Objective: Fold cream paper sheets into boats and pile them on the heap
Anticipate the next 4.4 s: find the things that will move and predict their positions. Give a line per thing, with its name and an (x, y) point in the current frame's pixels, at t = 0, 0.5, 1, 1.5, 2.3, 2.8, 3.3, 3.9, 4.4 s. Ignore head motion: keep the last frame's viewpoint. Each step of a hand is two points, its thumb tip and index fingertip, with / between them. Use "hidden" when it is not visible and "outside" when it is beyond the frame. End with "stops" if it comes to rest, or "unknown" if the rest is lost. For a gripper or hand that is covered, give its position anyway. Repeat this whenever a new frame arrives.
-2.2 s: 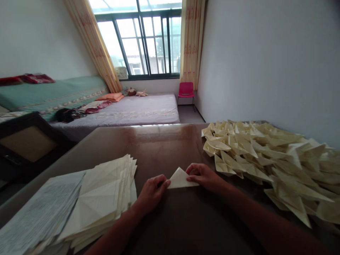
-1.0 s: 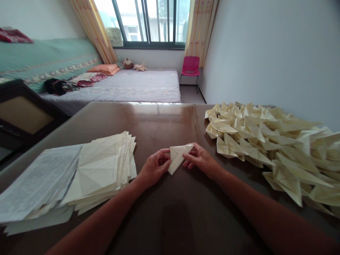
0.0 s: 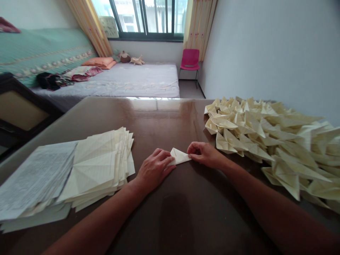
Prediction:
folded cream paper boat: (178, 157) (177, 155) (178, 157) (177, 152) (177, 158) (180, 164) stops
left hand: (175, 166)/(176, 160) (170, 165)/(176, 159) (172, 164)/(175, 159) (173, 159)/(178, 155) (175, 164)/(180, 154) (172, 162)/(174, 159) (170, 163)/(173, 163) (171, 169)/(176, 167) (174, 171)/(176, 168)
right hand: (189, 156)/(189, 155) (188, 159)/(186, 158) (187, 160)/(186, 158) (181, 155)/(180, 146) (179, 161)/(174, 149) (181, 160)/(179, 149) (188, 161)/(184, 162) (188, 160)/(180, 159) (183, 181)/(173, 155)

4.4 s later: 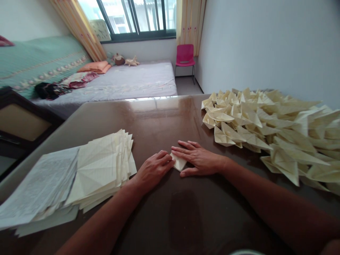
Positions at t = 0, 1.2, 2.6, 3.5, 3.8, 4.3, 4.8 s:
folded cream paper boat: (178, 161) (178, 159) (176, 159) (173, 152) (176, 152) (178, 155) (178, 155)
left hand: (173, 167)/(176, 164) (171, 155)/(173, 150) (171, 160)/(171, 152) (176, 158)/(175, 153) (170, 158)/(171, 150) (172, 162)/(174, 163) (172, 154)/(174, 149)
right hand: (183, 177)/(172, 152) (182, 153)/(181, 150) (181, 160)/(181, 158) (175, 158)/(177, 156) (181, 155)/(181, 155) (187, 162)/(185, 162) (183, 154)/(184, 150)

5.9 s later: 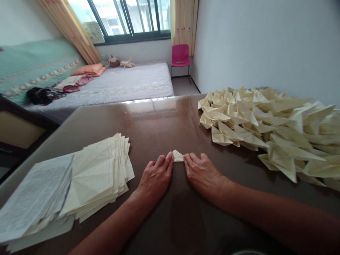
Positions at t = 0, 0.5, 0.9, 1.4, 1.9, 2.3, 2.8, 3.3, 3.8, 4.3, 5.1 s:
folded cream paper boat: (177, 157) (176, 157) (176, 155) (175, 156) (173, 157) (174, 162) (176, 164) (175, 168) (174, 164) (172, 161) (174, 163)
left hand: (167, 169)/(174, 157) (167, 165)/(171, 159) (168, 162)/(172, 156) (165, 158)/(169, 153) (169, 159)/(171, 151) (171, 161)/(174, 147) (172, 162)/(175, 146) (172, 165)/(176, 148) (173, 164)/(175, 146) (169, 161)/(170, 155) (170, 170)/(172, 169)
right hand: (190, 168)/(186, 165) (188, 165)/(189, 166) (177, 162)/(176, 155) (178, 160)/(176, 151) (175, 162)/(174, 154) (175, 165)/(170, 159) (177, 167)/(172, 166) (175, 168)/(174, 166) (177, 164)/(171, 159) (178, 161)/(173, 156) (182, 168)/(179, 169)

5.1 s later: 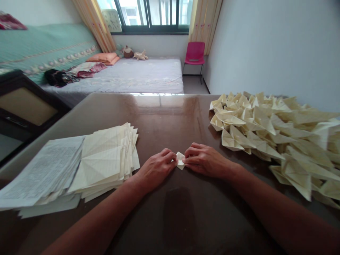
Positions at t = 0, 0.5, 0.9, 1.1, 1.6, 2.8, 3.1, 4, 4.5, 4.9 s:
folded cream paper boat: (181, 160) (181, 160) (180, 159) (180, 159) (176, 161) (181, 166) (182, 170) (181, 165) stops
left hand: (177, 166)/(178, 165) (179, 171)/(180, 169) (178, 174)/(183, 169) (181, 177)/(183, 169) (185, 177)/(181, 171) (177, 168)/(176, 163) (179, 171)/(179, 161) (178, 165)/(178, 161) (179, 161)/(177, 158) (176, 159)/(177, 158)
right hand: (189, 165)/(185, 166) (192, 169)/(181, 167) (190, 174)/(183, 170) (188, 174)/(184, 172) (183, 161)/(181, 160) (182, 165)/(176, 153) (183, 169)/(177, 155) (182, 167)/(182, 163) (182, 164)/(181, 163) (184, 161)/(185, 162)

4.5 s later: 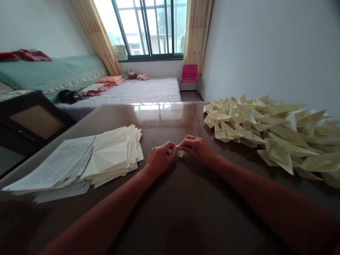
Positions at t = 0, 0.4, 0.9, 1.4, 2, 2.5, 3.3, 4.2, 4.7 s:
folded cream paper boat: (180, 152) (179, 150) (177, 138) (175, 142) (176, 140) (178, 143) (196, 140) (307, 129) hidden
left hand: (177, 149)/(176, 148) (175, 145)/(176, 147) (168, 138)/(168, 140) (179, 149)/(173, 134) (176, 142)/(174, 139) (177, 146)/(176, 143) (172, 145)/(173, 142) (170, 150)/(173, 148) unknown
right hand: (180, 148)/(179, 150) (181, 145)/(183, 149) (189, 133)/(187, 133) (185, 137)/(185, 137) (189, 136)/(190, 135) (181, 146)/(180, 144) (205, 138)/(202, 137) (318, 140)/(309, 132) (199, 173)/(193, 175)

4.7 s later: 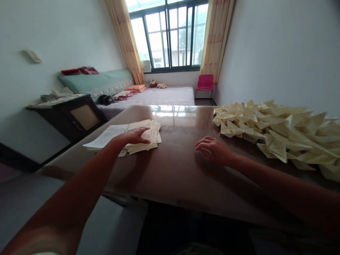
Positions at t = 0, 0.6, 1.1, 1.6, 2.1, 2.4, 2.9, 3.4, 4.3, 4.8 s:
creased cream paper sheet: (139, 132) (141, 134) (189, 141) (188, 135) (188, 138) (188, 138) (188, 138) (188, 137) stops
right hand: (202, 151)/(197, 152) (194, 149)/(188, 147) (201, 147)/(193, 148) (196, 139)/(199, 141) (199, 141)/(194, 139) (199, 141)/(194, 138) (200, 142)/(196, 138) (200, 140)/(197, 138) (199, 143)/(199, 146) (199, 141)/(198, 141)

